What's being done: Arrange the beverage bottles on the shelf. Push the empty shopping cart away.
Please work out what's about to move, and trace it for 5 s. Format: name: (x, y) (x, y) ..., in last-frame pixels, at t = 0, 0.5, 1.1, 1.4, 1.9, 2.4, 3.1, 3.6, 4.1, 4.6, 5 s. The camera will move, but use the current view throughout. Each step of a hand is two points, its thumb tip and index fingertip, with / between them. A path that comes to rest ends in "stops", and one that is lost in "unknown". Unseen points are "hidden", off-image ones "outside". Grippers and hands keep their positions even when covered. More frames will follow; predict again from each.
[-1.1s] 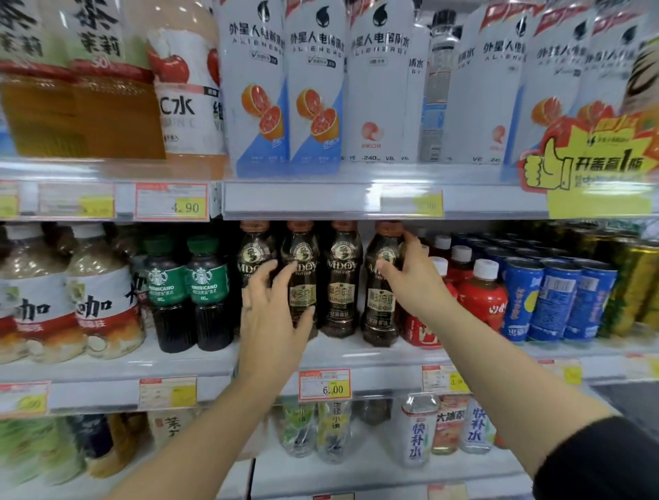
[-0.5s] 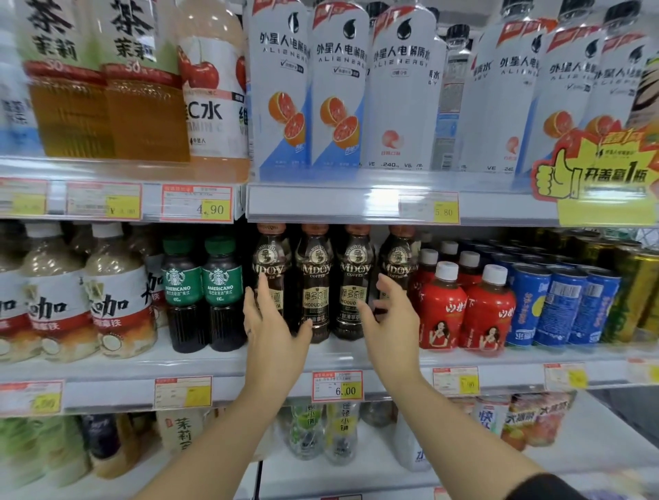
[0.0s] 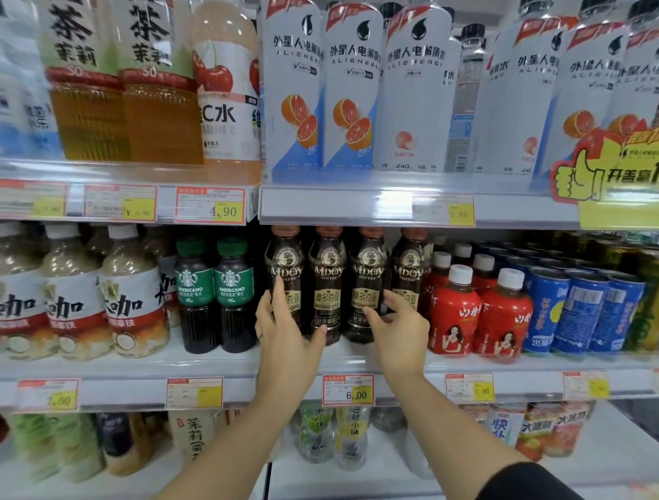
left hand: (322, 320)/(275, 272) (294, 316)/(262, 272) (290, 316)/(261, 273) (287, 317)/(260, 273) (287, 317)/(259, 271) (288, 317)/(264, 272) (312, 327)/(303, 282) (296, 349)/(301, 322) outside outside outside
right hand: (367, 304)/(382, 286) (404, 281)/(424, 227) (357, 308)/(381, 284) (355, 301)/(385, 286) (335, 306)/(354, 282) (320, 302)/(349, 283) (356, 310)/(388, 277) (354, 335)/(359, 309) outside outside outside

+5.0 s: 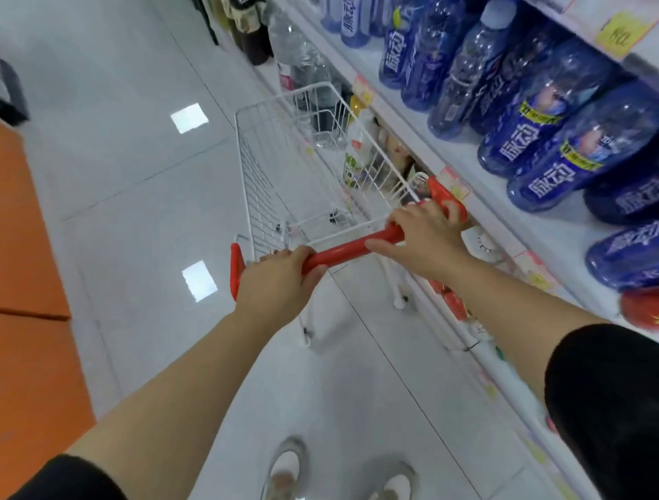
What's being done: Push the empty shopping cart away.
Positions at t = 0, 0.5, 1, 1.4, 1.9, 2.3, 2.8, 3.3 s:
white wire shopping cart with red handle: (322, 186) (365, 399) outside hidden hidden hidden hidden hidden
left hand: (324, 260)/(313, 252) outside outside outside unknown
right hand: (364, 239)/(386, 231) outside outside outside unknown

